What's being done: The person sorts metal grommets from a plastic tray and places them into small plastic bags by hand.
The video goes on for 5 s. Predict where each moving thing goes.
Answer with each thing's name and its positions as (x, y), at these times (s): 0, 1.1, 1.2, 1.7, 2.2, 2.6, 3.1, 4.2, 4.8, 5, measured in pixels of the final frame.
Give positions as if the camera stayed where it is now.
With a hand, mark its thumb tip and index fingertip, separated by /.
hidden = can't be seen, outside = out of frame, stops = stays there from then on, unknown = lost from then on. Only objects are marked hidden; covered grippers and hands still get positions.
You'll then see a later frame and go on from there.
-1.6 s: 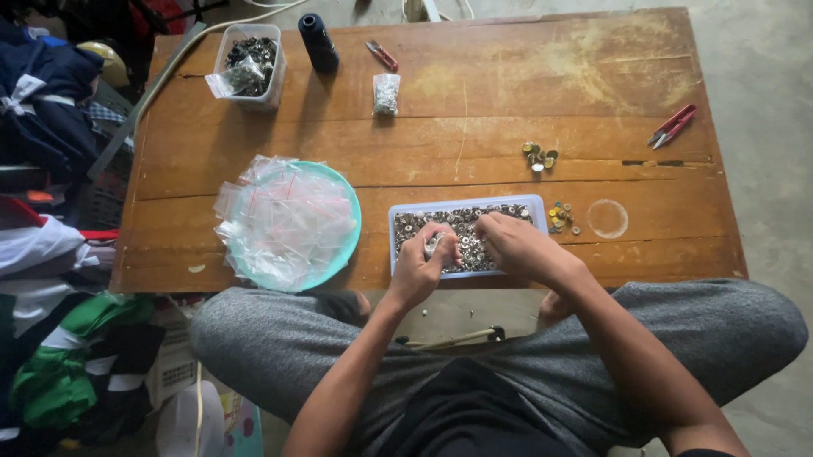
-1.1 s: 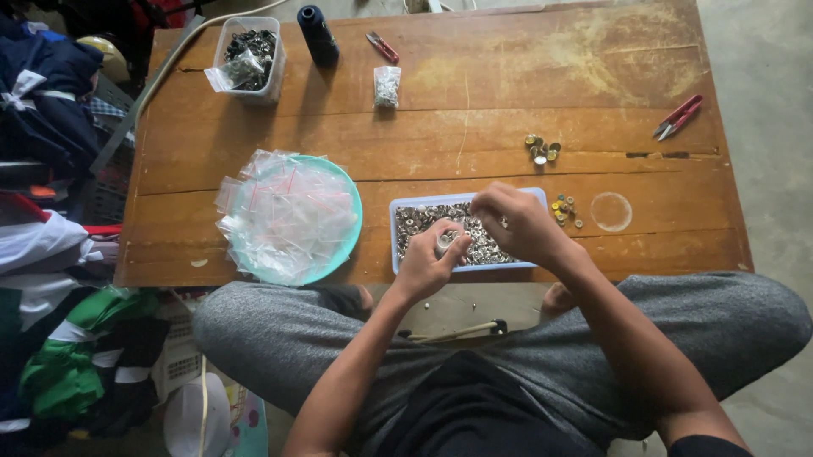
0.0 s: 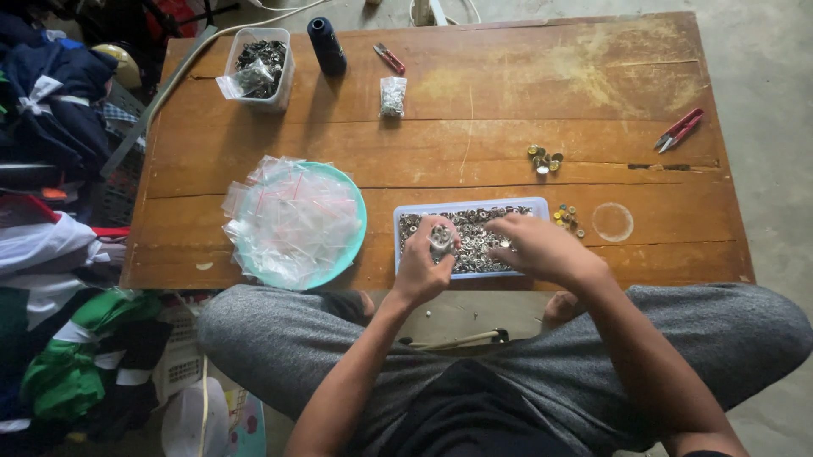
small clear zip bag filled with grommets: (441, 241) (444, 242) (446, 245) (460, 254) (451, 238) (458, 248) (457, 242) (452, 227) (466, 232) (465, 235)
left hand: (447, 254)/(457, 234) (473, 243)/(463, 231) (474, 245)/(466, 243) (486, 254)/(476, 250) (462, 248)/(461, 231) (469, 258)/(465, 237) (465, 240)/(462, 238) (447, 214)/(458, 213) (456, 216)/(473, 217) (453, 217)/(468, 213)
right hand: (490, 252)/(485, 232) (500, 239)/(482, 228) (487, 235)/(473, 229) (473, 247)/(464, 237) (500, 225)/(494, 221) (473, 241)/(464, 233) (474, 236)/(465, 231) (462, 224)/(457, 221) (474, 239)/(479, 240) (469, 237)/(476, 240)

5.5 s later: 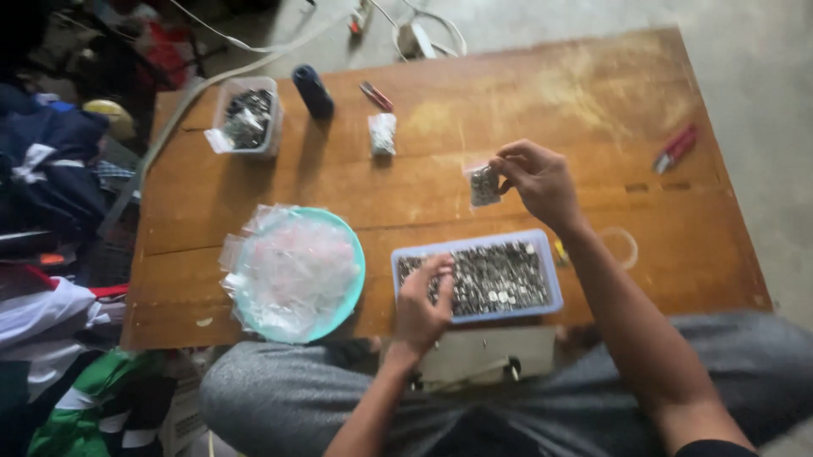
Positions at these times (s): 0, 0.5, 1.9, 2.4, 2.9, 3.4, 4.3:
small clear zip bag filled with grommets: (483, 184) (397, 124) (381, 112) (385, 119) (376, 120) (376, 140) (424, 218)
left hand: (448, 277)/(449, 257) (445, 277)/(449, 261) (447, 266)/(450, 261) (450, 274)/(451, 267) (446, 272)/(448, 262) (453, 284)/(453, 273) (400, 310)/(405, 305)
right hand: (493, 163)/(495, 158) (416, 111)/(417, 114) (414, 111)/(413, 116) (408, 115)/(408, 116) (391, 120)/(396, 118) (381, 129)/(384, 130) (514, 258)/(508, 260)

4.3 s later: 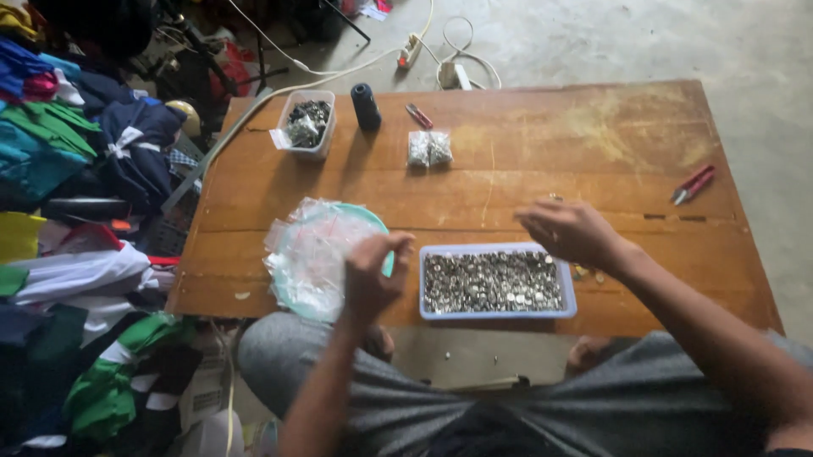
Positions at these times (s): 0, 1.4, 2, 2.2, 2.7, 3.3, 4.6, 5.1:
small clear zip bag: hidden (457, 269) (483, 277) (479, 289) (489, 261) (496, 284) (487, 305) (484, 297)
left hand: (409, 245)/(415, 240) (443, 269)/(455, 251) (465, 273)/(469, 255) (468, 276)/(470, 259) (468, 284)/(469, 275) (491, 312)/(489, 298) (498, 318)/(500, 289) (496, 316)/(496, 284)
right hand: (522, 222)/(516, 224) (486, 294)/(480, 264) (519, 271)/(513, 264) (505, 290)/(497, 273) (514, 269)/(513, 267) (490, 295)/(493, 294) stops

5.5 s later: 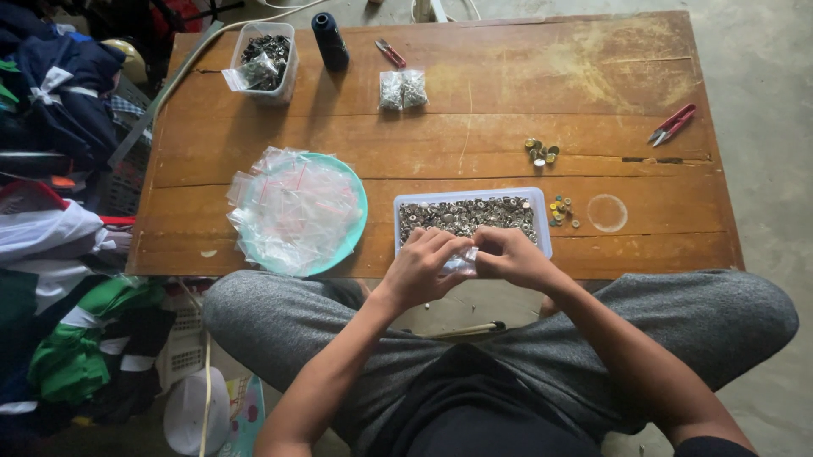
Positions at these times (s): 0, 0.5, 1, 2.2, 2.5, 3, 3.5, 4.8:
small clear zip bag: (462, 261) (464, 258) (448, 239) (441, 236) (445, 238) (430, 222) (426, 226) (395, 212)
left hand: (476, 275)/(473, 242) (473, 274)/(470, 245) (459, 251)/(460, 226) (458, 248)/(452, 212) (460, 249)/(457, 215) (448, 232)/(435, 203) (447, 234)/(432, 207) (416, 208)/(398, 184)
right hand: (469, 259)/(471, 257) (473, 255)/(474, 250) (486, 238)/(488, 206) (479, 230)/(473, 213) (479, 234)/(472, 224) (455, 247)/(447, 223) (434, 249)/(442, 235) (428, 233)/(419, 222)

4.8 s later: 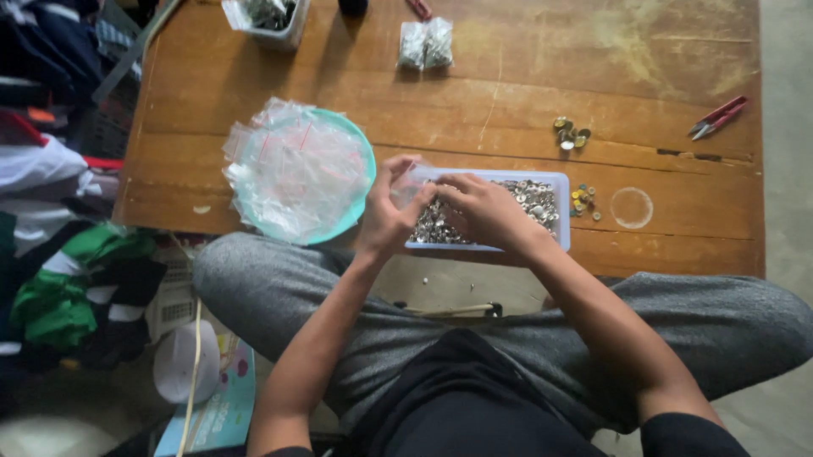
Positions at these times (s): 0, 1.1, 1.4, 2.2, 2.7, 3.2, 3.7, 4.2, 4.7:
small clear zip bag: (410, 187) (436, 202) (444, 209) (450, 215) (461, 219) (450, 215) (455, 213) (449, 210) (460, 220)
left hand: (435, 185)/(416, 155) (457, 210)/(443, 181) (463, 216)/(456, 190) (469, 224)/(462, 198) (477, 243)/(465, 208) (469, 225)/(457, 202) (478, 233)/(465, 187) (470, 223)/(460, 184) (481, 239)/(476, 198)
right hand: (442, 211)/(433, 197) (526, 206)/(514, 199) (498, 206)/(496, 203) (501, 213)/(498, 207) (598, 192)/(603, 196) (616, 179)/(611, 178) (501, 210)/(502, 194) (522, 197)/(515, 190) (523, 205)/(514, 195)

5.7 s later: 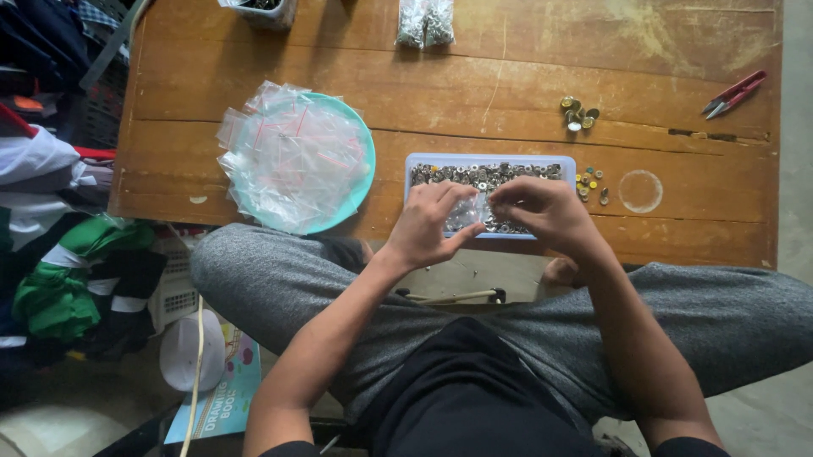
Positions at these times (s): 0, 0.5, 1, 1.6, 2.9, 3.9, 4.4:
right hand: (497, 211)/(489, 196) (491, 204)/(483, 194) (528, 181)/(522, 175) (509, 198)/(497, 195) (506, 193)/(495, 185) (493, 213)/(488, 206) (501, 203)/(492, 193)

